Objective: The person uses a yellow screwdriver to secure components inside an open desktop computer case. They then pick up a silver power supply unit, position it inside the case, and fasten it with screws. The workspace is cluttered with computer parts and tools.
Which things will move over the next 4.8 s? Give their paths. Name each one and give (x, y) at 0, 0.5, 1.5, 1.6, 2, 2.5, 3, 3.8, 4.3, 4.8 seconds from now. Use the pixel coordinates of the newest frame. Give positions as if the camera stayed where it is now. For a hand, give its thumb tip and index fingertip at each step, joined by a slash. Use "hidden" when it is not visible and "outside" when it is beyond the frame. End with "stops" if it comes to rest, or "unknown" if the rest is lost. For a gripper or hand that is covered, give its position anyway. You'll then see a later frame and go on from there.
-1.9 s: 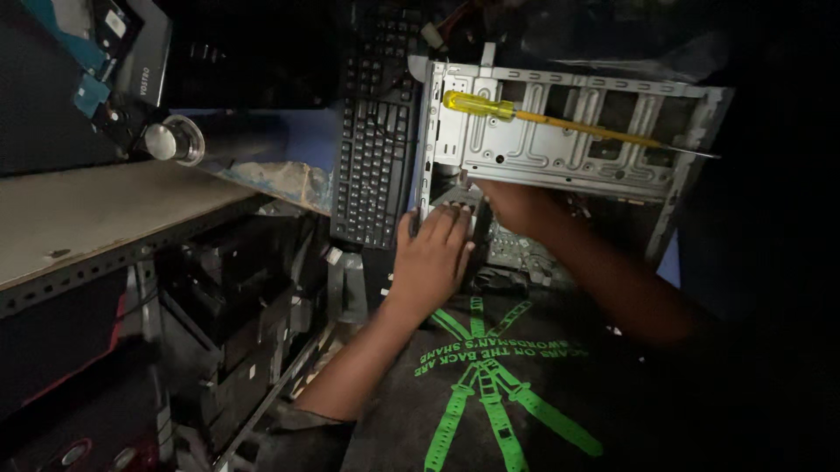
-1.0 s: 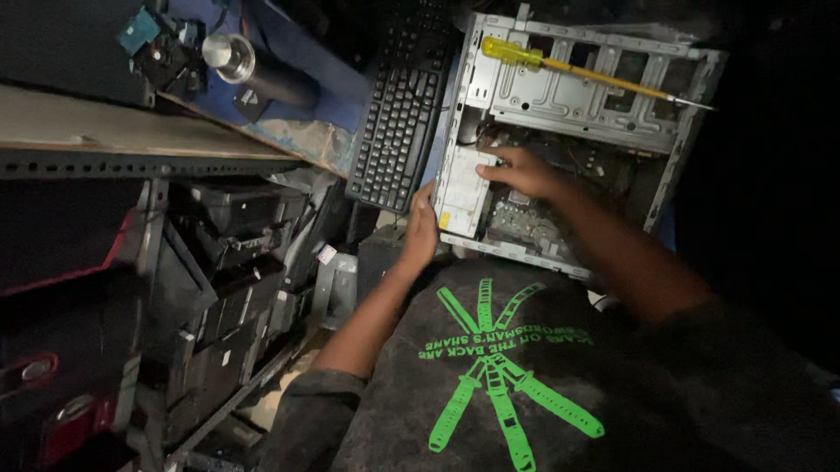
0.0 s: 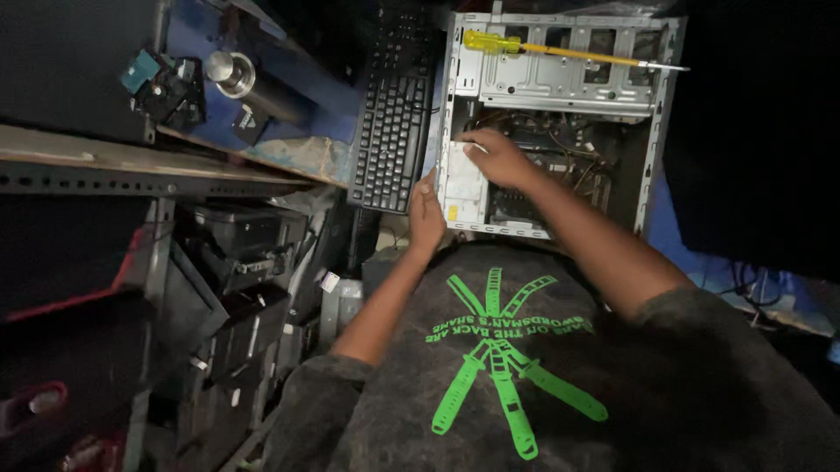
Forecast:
left hand: (425, 187)/(437, 172) (426, 184)/(435, 168) (431, 179)/(436, 159) (433, 180)/(436, 158) (433, 184)/(435, 163) (438, 186)/(421, 158) (455, 253)/(465, 149) (461, 243)/(483, 146) (469, 242)/(491, 150) (471, 242)/(496, 153)
right hand: (463, 149)/(458, 139) (469, 156)/(460, 149) (620, 295)/(633, 267) (630, 305)/(644, 282) (633, 317)/(645, 305) (640, 335)/(650, 327) (649, 341)/(657, 336) (552, 257)/(551, 254) (555, 251)/(559, 248) (558, 233)/(564, 231)

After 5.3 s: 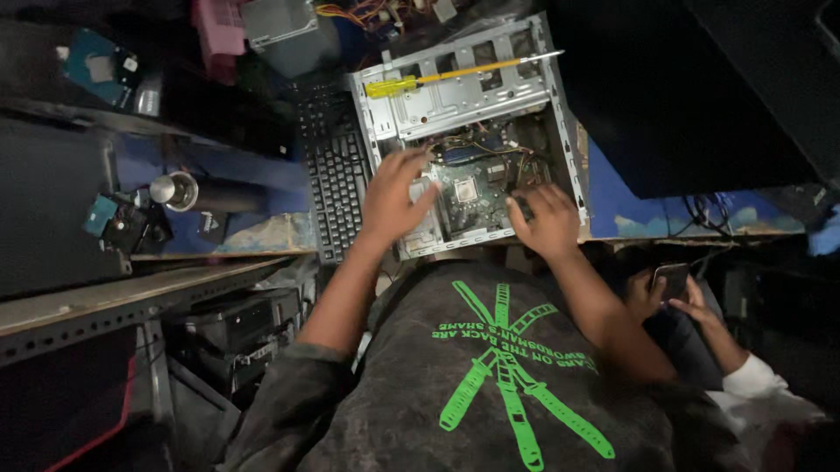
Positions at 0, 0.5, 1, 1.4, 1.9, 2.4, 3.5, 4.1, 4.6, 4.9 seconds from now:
yellow screwdriver: (459, 72) (451, 54) (396, 95) (389, 167) (466, 167) (485, 180) (491, 208) (437, 254) stops
left hand: (436, 187)/(424, 154) (423, 72)/(430, 55) (371, 129)/(372, 115) (432, 206)/(429, 192) (366, 240)/(363, 233) (312, 233)/(306, 225) (325, 215)/(323, 207) (351, 217)/(354, 204) (353, 218)/(358, 206) (357, 215)/(361, 203)
right hand: (510, 200)/(518, 194) (501, 187)/(512, 180) (497, 193)/(504, 186) (445, 241)/(441, 211) (490, 228)/(487, 219) (505, 242)/(505, 236) (511, 276)/(509, 268) (482, 296)/(479, 279) (484, 301)/(481, 284) (487, 300)/(482, 288)

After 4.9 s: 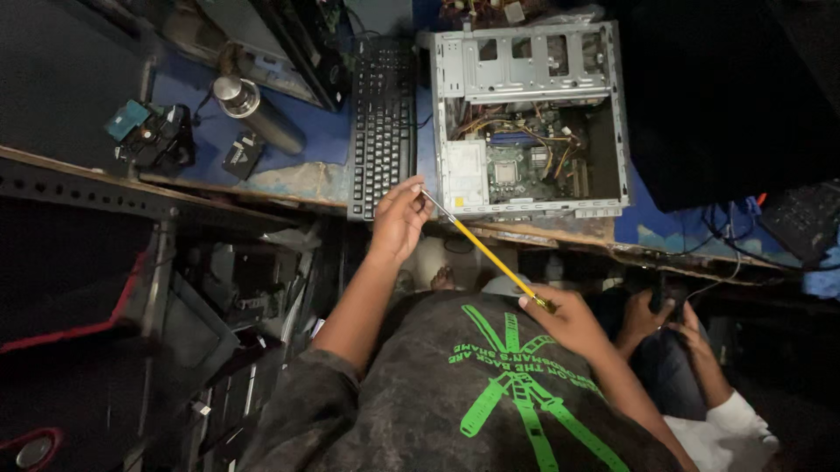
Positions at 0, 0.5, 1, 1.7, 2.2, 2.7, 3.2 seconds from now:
yellow screwdriver: (486, 252) (490, 261) (500, 292) (497, 296) (497, 293) (494, 299) (492, 299)
small metal screw: (421, 190) (435, 201) (452, 230) (475, 227) stops
left hand: (414, 191)/(420, 181) (429, 204)/(435, 194) (448, 228)/(454, 222) (471, 230)/(473, 225) (475, 225)/(479, 221) stops
right hand: (522, 303)/(517, 291) (527, 311)/(517, 310) (530, 336)/(532, 345) (510, 346)/(502, 357) (507, 341)/(497, 352) (505, 340)/(492, 353) (497, 355)/(495, 353)

